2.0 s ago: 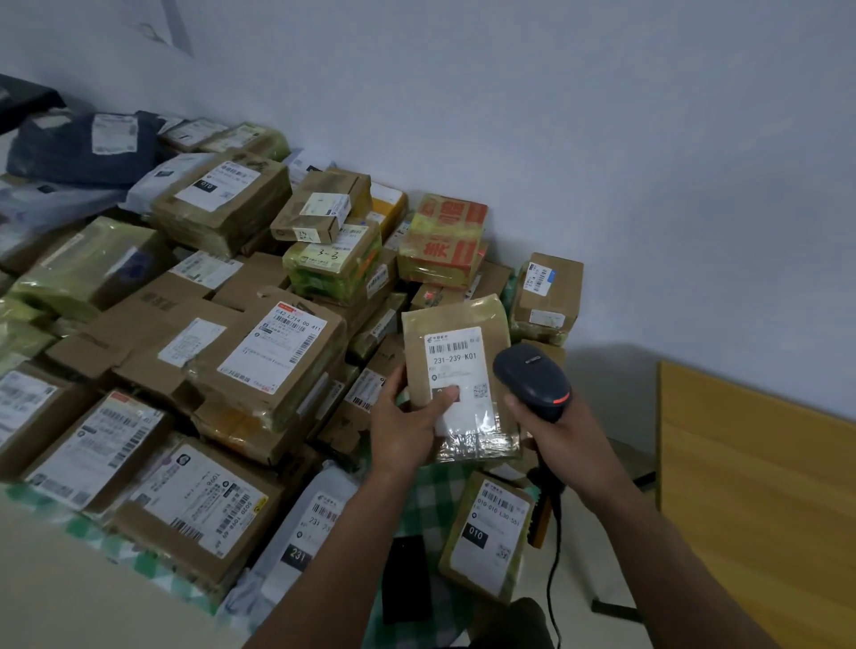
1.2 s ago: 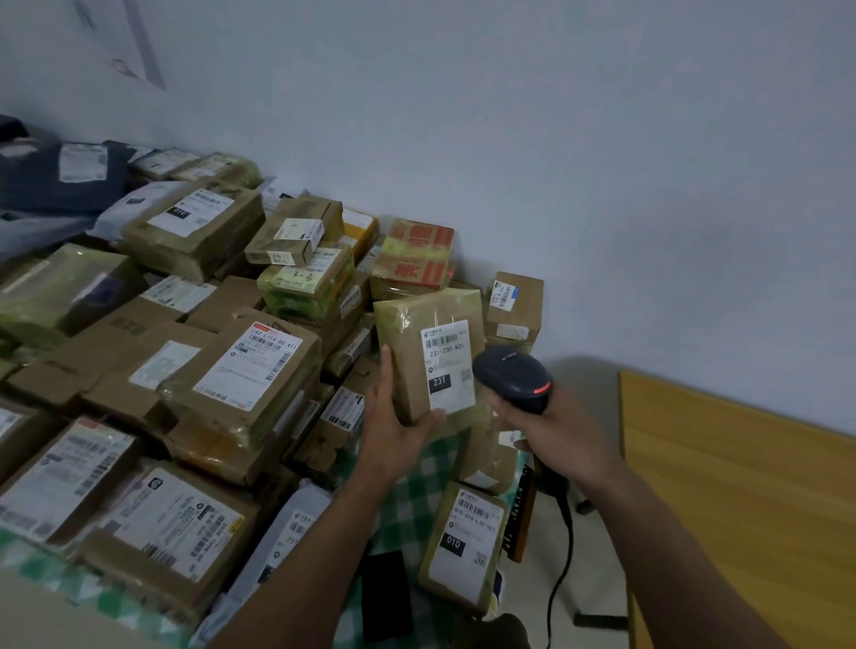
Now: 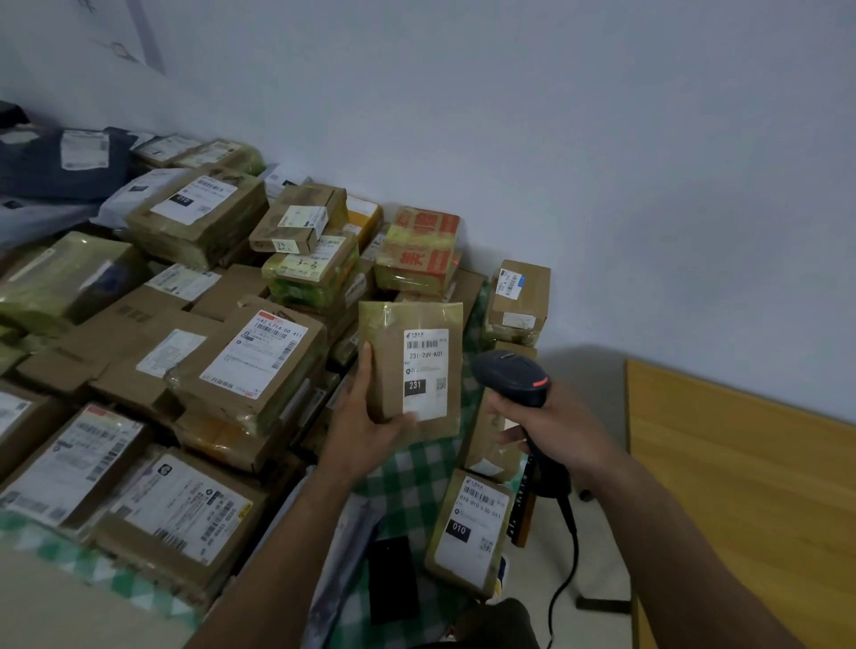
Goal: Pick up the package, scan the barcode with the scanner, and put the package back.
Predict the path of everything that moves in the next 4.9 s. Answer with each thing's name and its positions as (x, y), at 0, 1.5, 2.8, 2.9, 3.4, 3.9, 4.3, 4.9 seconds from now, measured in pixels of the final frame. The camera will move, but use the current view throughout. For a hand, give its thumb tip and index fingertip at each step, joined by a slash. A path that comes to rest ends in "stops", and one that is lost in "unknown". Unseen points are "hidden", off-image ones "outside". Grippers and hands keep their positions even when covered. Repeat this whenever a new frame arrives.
black barcode scanner: (512, 379) (496, 411) (506, 394) (514, 384) (536, 394) (536, 423) (510, 439) (511, 440)
flat brown box with 231 label: (413, 369) (421, 450) (420, 469) stops
small brown box with white label: hidden (428, 367) (432, 341) (431, 353) (459, 423) (444, 414) (432, 411) (434, 421)
left hand: (414, 415)/(360, 341) (426, 415)/(406, 380) (428, 370)/(419, 332) (428, 380)/(416, 340) (449, 450)/(416, 395) (443, 438)/(408, 392) (436, 435)/(400, 388) (436, 441)/(399, 404)
right hand: (489, 391)/(492, 368) (479, 426)/(484, 413) (486, 404)/(490, 396) (496, 396)/(499, 388) (500, 422)/(511, 394) (511, 443)/(524, 410) (488, 463)/(497, 425) (490, 465)/(496, 423)

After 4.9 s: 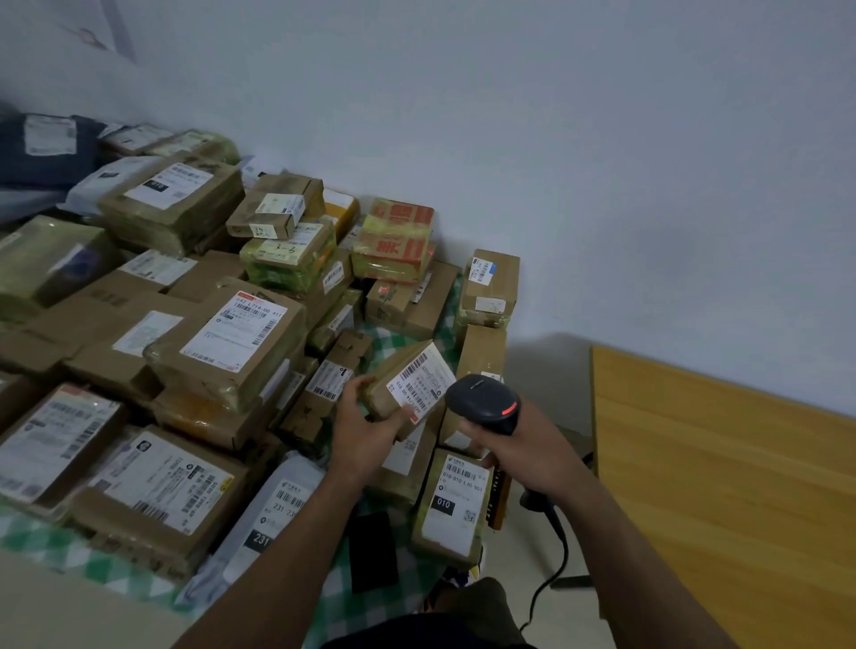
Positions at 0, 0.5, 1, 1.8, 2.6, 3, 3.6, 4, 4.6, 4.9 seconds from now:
black barcode scanner: (483, 403) (494, 432) (495, 449) (409, 486) (373, 499) (380, 487) (410, 444) (407, 436) (406, 447) (426, 446)
small brown box with white label: (411, 385) (441, 485) (457, 476) (425, 501) stops
white plastic mailer: (267, 526) (267, 526) (267, 526) (296, 522) (285, 529) (292, 528) (320, 483) (314, 427) stops
left hand: (413, 410)/(377, 377) (435, 513)/(413, 488) (450, 490)/(427, 486) (286, 554)/(263, 503) (297, 560)/(261, 519) (281, 518)/(284, 523) (331, 478)/(313, 426) (334, 431)/(313, 386) (339, 436)/(319, 394) (339, 426)/(323, 392)
right hand: (463, 426)/(469, 390) (475, 450)/(483, 425) (477, 469)/(483, 448) (387, 514)/(394, 478) (350, 525)/(364, 512) (354, 508)/(372, 484) (385, 458)/(395, 430) (381, 455)/(384, 430) (379, 468)/(383, 446) (402, 461)/(403, 439)

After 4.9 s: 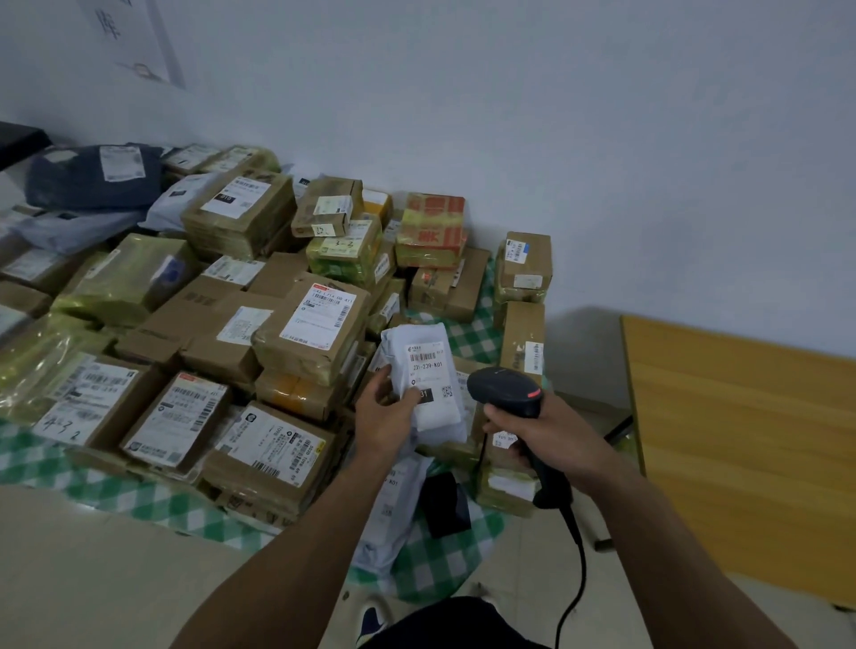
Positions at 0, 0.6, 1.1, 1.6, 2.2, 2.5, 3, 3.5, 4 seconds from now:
black barcode scanner: (506, 392) (534, 418) (521, 419) (458, 450) (447, 462) (458, 437) (487, 398) (479, 378) (475, 386)
white plastic mailer: (425, 380) (460, 368) (455, 384) stops
white plastic mailer: (392, 507) (392, 507) (392, 507) (384, 490) (376, 498) (405, 460) (431, 414) (412, 364) (407, 371)
left hand: (417, 391)/(399, 363) (456, 393)/(438, 368) (427, 447)/(419, 432) (396, 535)/(348, 483) (383, 523)/(357, 496) (397, 501)/(383, 441) (422, 455)/(399, 396) (416, 407)/(385, 355) (410, 414)/(382, 360)
right hand: (487, 405)/(485, 389) (514, 429)/(520, 412) (498, 431)/(502, 414) (442, 469)/(451, 460) (431, 480)/(437, 468) (439, 453)/(449, 441) (467, 414)/(470, 402) (461, 395)/(461, 388) (456, 404)/(458, 401)

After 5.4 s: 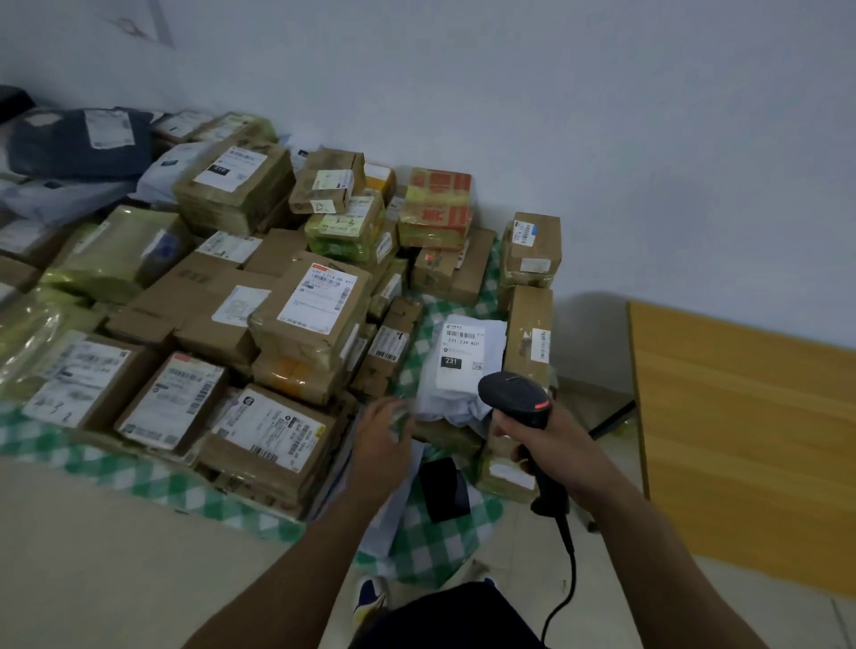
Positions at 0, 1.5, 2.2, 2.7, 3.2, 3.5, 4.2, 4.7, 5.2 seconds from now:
black barcode scanner: (515, 399) (437, 461) (451, 436) (497, 389) (486, 338) (478, 339) (508, 340) (550, 365) (553, 361)
gray plastic mailer: (389, 506) (375, 512) (374, 470) (426, 424) (412, 321) (407, 307) (421, 309) (465, 343) (464, 354)
left hand: (408, 418)/(405, 405) (371, 552)/(343, 534) (357, 503)/(342, 487) (401, 425)/(388, 404) (397, 344)/(379, 328) (393, 338)/(377, 321) (399, 327)/(391, 312) (449, 330)/(443, 329) (471, 367)/(447, 330)
right hand: (495, 413)/(495, 400) (422, 479)/(425, 477) (431, 454)/(440, 433) (469, 426)/(478, 388) (465, 359)/(466, 341) (454, 358)/(456, 337) (483, 360)/(485, 338) (527, 376)/(531, 359) (532, 378)/(534, 366)

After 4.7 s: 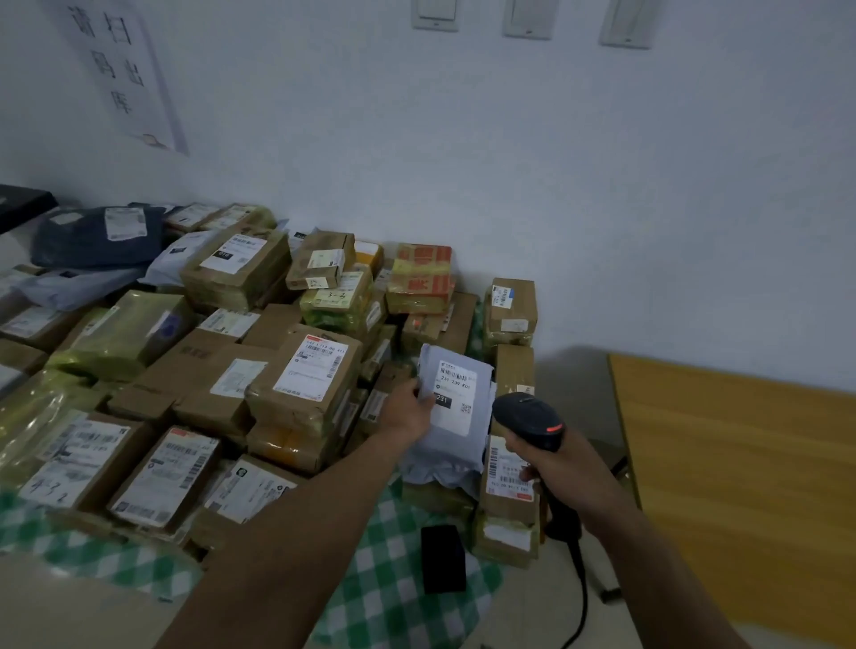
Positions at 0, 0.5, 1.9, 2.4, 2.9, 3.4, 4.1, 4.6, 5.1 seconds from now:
black barcode scanner: (528, 420) (532, 416) (504, 304) (502, 303) (512, 295) (559, 269) (534, 269) (529, 267) (529, 284)
gray plastic mailer: (452, 403) (453, 414) (447, 420) stops
red-printed box with yellow tape: (420, 276) (420, 276) (433, 262) (438, 276) (449, 268) (497, 253) (477, 247) (473, 257) (432, 252)
left hand: (437, 391)/(431, 390) (460, 426)/(435, 391) (458, 286)/(396, 262) (441, 292)/(397, 285) (435, 280)/(420, 270) (489, 277)/(458, 259) (482, 277)/(467, 274) (470, 293)/(449, 261) (431, 290)/(398, 249)
right hand: (507, 431)/(511, 415) (514, 433)/(515, 422) (494, 313)/(496, 301) (490, 311)/(496, 298) (496, 303)/(503, 293) (531, 285)/(538, 274) (510, 278)/(510, 271) (505, 291)/(522, 267) (513, 297)/(524, 283)

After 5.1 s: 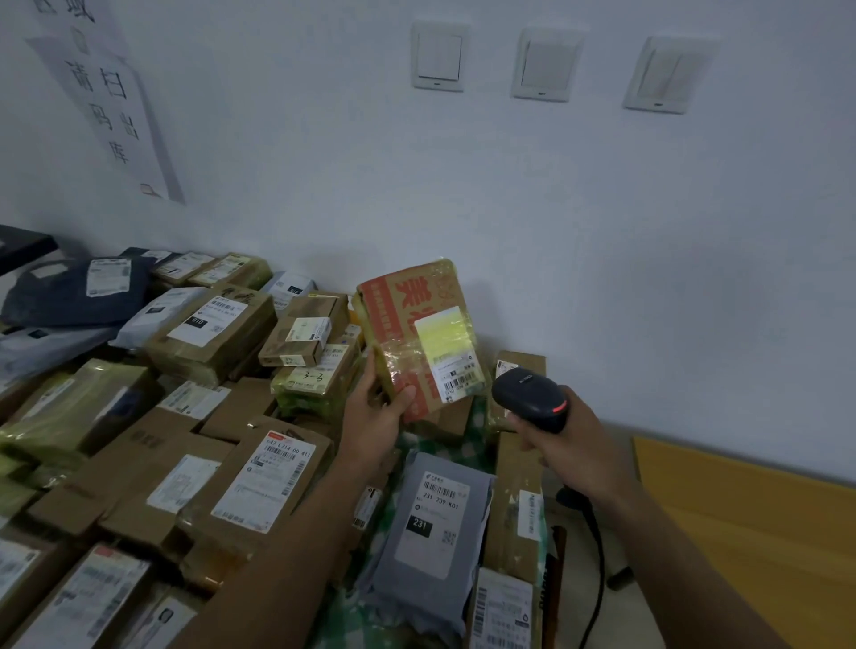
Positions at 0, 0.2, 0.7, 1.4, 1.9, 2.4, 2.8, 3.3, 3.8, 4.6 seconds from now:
black barcode scanner: (531, 399) (524, 407) (513, 415) (564, 390) (557, 408) (515, 439) (522, 426) (504, 383) (498, 383) (547, 340)
red-printed box with yellow tape: (420, 339) (412, 340) (409, 345) (468, 358) (471, 410) (449, 516) (448, 530) stops
long narrow cardboard box: (430, 383) (430, 383) (430, 383) (430, 383) (430, 383) (430, 383) (430, 383) (434, 368) (443, 360) (502, 310)
left hand: (413, 392)/(377, 340) (408, 392)/(368, 341) (409, 395)/(381, 344) (447, 392)/(433, 350) (433, 440)/(430, 404) (399, 539)/(406, 485) (421, 433)/(419, 423) (434, 397)/(416, 369) (444, 398)/(429, 361) (512, 386)/(479, 339)
right hand: (509, 415)/(525, 394) (503, 424)/(517, 405) (493, 437)/(503, 403) (539, 400)/(558, 390) (525, 426)/(538, 399) (493, 459)/(515, 431) (500, 445)/(516, 420) (490, 398)/(498, 377) (485, 398)/(490, 378) (518, 354)/(543, 332)

